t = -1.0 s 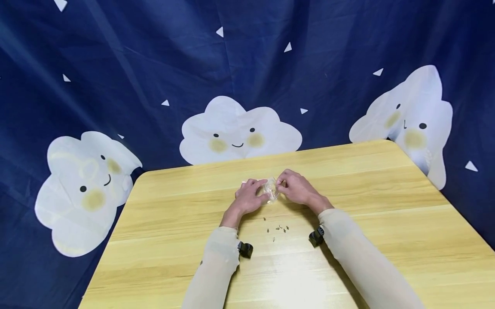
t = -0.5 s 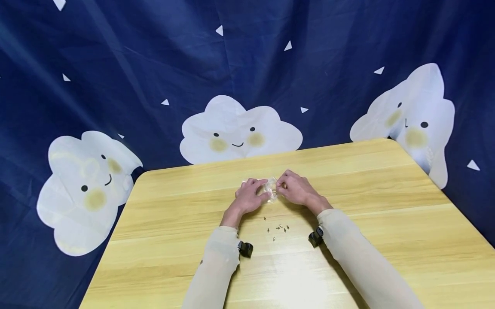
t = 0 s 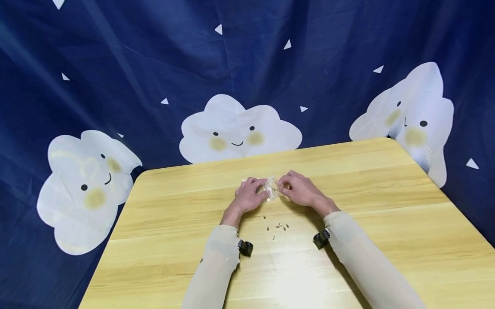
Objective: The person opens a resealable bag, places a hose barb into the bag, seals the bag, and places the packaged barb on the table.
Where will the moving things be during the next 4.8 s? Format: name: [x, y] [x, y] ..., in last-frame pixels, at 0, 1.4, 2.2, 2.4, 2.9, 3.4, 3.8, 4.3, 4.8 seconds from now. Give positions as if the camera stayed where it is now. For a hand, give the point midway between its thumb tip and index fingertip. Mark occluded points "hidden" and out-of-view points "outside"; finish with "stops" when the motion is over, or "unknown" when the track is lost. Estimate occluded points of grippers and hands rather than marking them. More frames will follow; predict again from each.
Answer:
right hand: [278, 189] [286, 217] [286, 228] stops

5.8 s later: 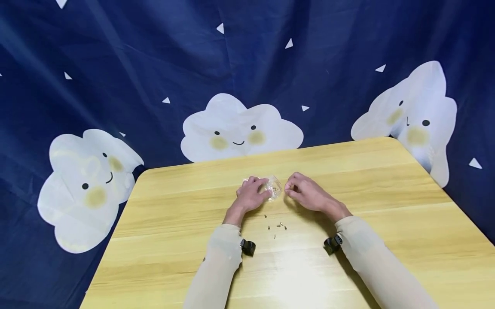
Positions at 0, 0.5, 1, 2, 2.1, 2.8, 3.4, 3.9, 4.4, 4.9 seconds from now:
right hand: [285, 193] [285, 183] [279, 186] [277, 189] [277, 189] [277, 196] [275, 211] [276, 217] [276, 227] [278, 229]

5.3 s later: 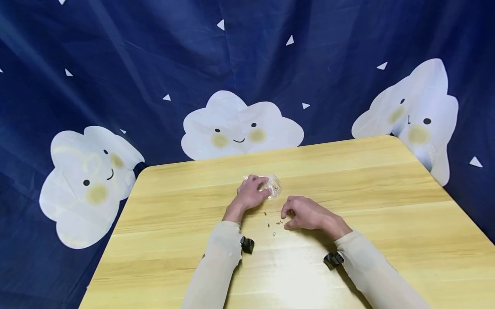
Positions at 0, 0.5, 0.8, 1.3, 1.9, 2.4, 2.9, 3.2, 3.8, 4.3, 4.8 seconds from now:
small metal hose barb: hidden [284, 223] [283, 224] [281, 223] [280, 222] [282, 218] [285, 194] [285, 189] [284, 182] [277, 183] [277, 187]
right hand: [283, 225] [284, 227] [283, 228] [281, 228] [281, 228] [283, 224] [285, 197] [286, 191] [283, 183] [277, 184] [277, 187]

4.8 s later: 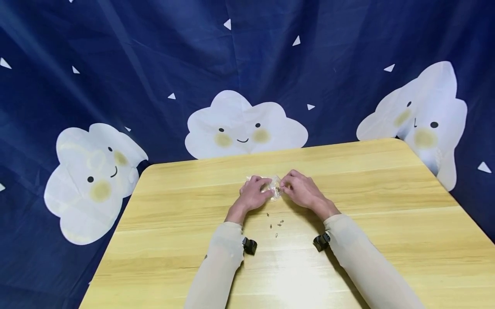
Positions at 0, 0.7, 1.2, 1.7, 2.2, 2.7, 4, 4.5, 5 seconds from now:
small metal hose barb: [282, 221] [282, 221] [282, 221] [282, 221] [282, 221] [282, 220] [281, 220] [283, 212] [286, 194]
right hand: [281, 188] [281, 197] [278, 204] [282, 214] [283, 222] [281, 223] [281, 223] [284, 215] [287, 197]

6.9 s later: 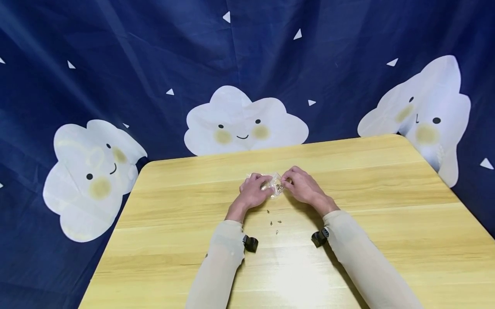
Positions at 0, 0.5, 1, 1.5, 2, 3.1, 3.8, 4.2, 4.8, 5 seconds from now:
small metal hose barb: [280, 221] [280, 221] [280, 221] [280, 221] [280, 221] [279, 221] [279, 221] [279, 219] [283, 203] [286, 196]
right hand: [281, 184] [284, 189] [285, 196] [283, 204] [281, 210] [278, 223] [279, 224] [280, 223] [283, 206] [287, 199]

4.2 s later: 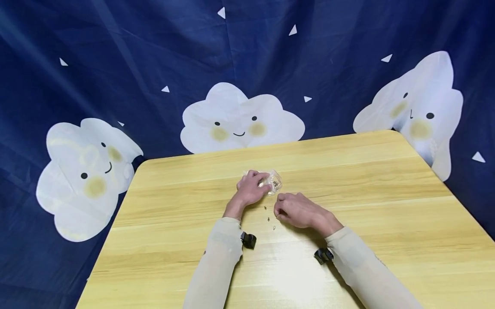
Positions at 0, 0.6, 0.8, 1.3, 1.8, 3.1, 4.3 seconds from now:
small metal hose barb: [276, 215] [280, 200] [283, 192] [285, 184] [279, 181] [278, 182] hidden
right hand: [277, 219] [280, 203] [284, 196] [285, 186] [280, 183] [279, 183] [277, 210]

